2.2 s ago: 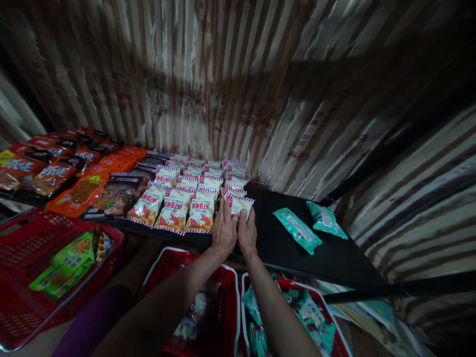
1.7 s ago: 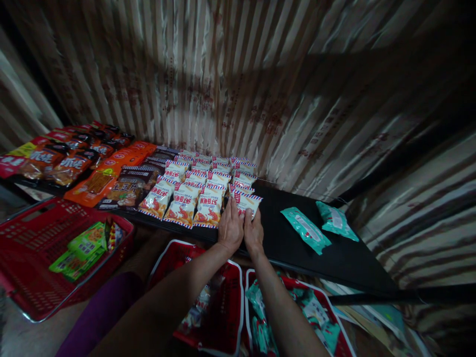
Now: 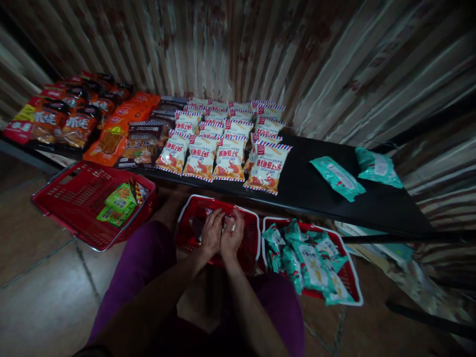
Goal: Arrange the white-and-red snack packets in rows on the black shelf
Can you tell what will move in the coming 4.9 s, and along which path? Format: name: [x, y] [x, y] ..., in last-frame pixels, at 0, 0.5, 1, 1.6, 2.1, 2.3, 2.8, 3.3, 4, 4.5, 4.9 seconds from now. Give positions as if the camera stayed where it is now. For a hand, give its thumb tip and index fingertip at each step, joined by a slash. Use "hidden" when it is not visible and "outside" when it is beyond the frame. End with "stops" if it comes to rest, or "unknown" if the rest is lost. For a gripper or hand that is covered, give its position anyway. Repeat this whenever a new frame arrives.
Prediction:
white-and-red snack packet: hidden [224, 235] [216, 235] [225, 230] [228, 248] [233, 259] [241, 257] [233, 256] [236, 227] [212, 241] [226, 254]
left hand: [221, 222]/[225, 213] [215, 238]/[213, 235] [209, 220]/[212, 222] [214, 214]/[214, 211] [225, 222]/[224, 214] [228, 230]/[225, 234] [233, 266]/[232, 256] [226, 249]/[225, 252] [200, 222]/[206, 219] [203, 229]/[207, 220] [219, 242]/[222, 236]

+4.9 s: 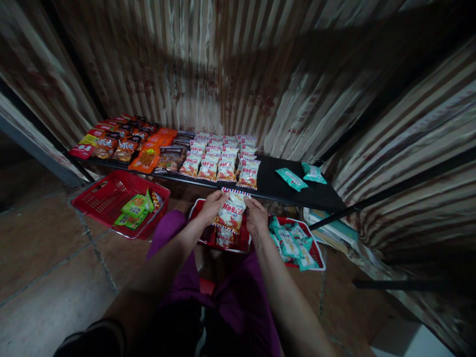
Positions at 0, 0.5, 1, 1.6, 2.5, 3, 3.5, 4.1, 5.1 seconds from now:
white-and-red snack packet: [231, 210] [229, 209] [231, 217] [234, 212] [225, 200] [229, 198] [231, 200] [238, 201] [231, 214]
left hand: [230, 194]/[230, 197] [225, 192]/[226, 198] [229, 195]/[228, 197] [231, 196]/[230, 202] [218, 183]/[219, 188] [220, 179]/[220, 184] [233, 203]/[229, 196] [230, 208]/[228, 201] [230, 212]/[229, 207]
right hand: [244, 197]/[246, 197] [243, 199]/[243, 200] [245, 201]/[247, 201] [249, 200]/[251, 200] [246, 210]/[237, 213] [223, 217]/[226, 218] [224, 217]/[226, 214] [254, 190]/[256, 193] [242, 197]/[241, 197]

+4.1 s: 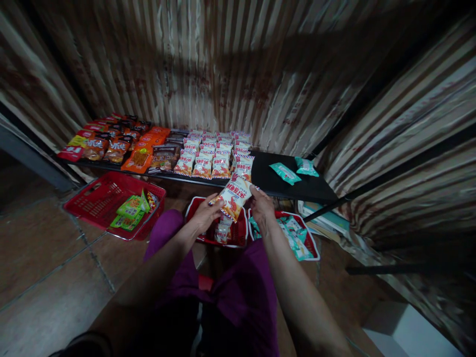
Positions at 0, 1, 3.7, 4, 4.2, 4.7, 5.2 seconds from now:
white-and-red snack packet: [234, 197] [227, 211] [226, 163] stops
left hand: [225, 204]/[224, 198] [226, 208]/[224, 203] [223, 167]/[220, 159] [223, 166]/[219, 160] [223, 165]/[219, 159] [223, 166]/[218, 160] [223, 171]/[220, 164]
right hand: [249, 185]/[251, 188] [237, 193]/[237, 193] [226, 168]/[231, 162] unknown

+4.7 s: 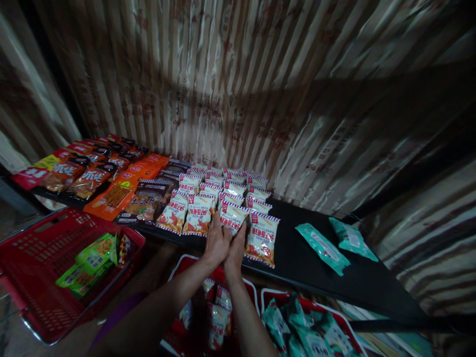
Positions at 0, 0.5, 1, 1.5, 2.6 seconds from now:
left hand: [227, 227]/[220, 213] [226, 238]/[221, 221] [225, 240]/[222, 224] [224, 245]/[224, 228] [222, 248]/[222, 230]
right hand: [230, 229]/[243, 220] [231, 234]/[241, 221] [231, 235]/[239, 220] [231, 239]/[239, 222] [229, 244]/[238, 229]

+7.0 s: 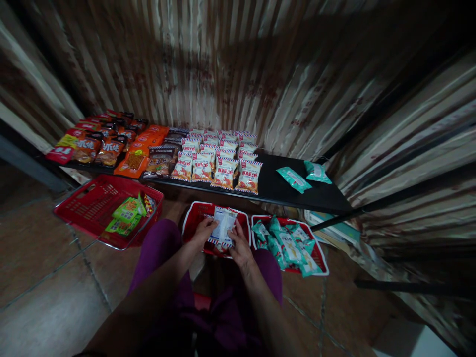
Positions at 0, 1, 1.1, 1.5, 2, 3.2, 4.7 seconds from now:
white-and-red snack packet: [222, 227] [225, 230] [223, 229] [229, 220] [235, 223] [260, 224] [268, 230]
left hand: [218, 222]/[217, 222] [223, 227]/[220, 224] [222, 227]/[219, 224] [227, 219]/[224, 219] [234, 221]/[231, 220] [257, 219]/[254, 219] [266, 207]/[264, 215]
right hand: [228, 232]/[235, 218] [228, 222]/[228, 220] [227, 221]/[226, 219] [234, 213]/[231, 213] [239, 215]/[237, 215] [265, 215]/[258, 212] [279, 213]/[275, 209]

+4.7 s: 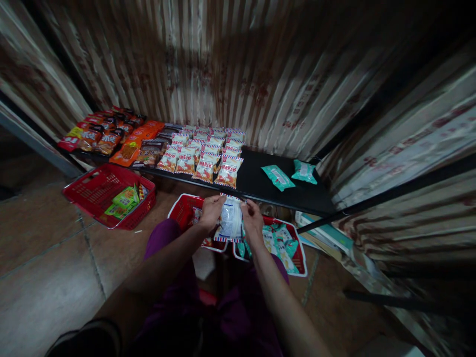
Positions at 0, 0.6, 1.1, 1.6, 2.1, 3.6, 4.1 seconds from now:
white-and-red snack packet: [231, 218] [235, 212] [241, 211] [236, 210] [236, 209] [227, 219] [232, 225]
left hand: [228, 196]/[227, 203] [228, 188]/[225, 197] [232, 205]/[235, 207] [230, 213]/[230, 212] [227, 215]/[226, 208] [225, 220]/[218, 193] [228, 212]/[229, 210]
right hand: [243, 203]/[245, 201] [248, 209]/[250, 203] [250, 215]/[253, 207] [244, 215]/[247, 209] [247, 213]/[248, 208] [244, 221]/[245, 213] [242, 214]/[243, 211]

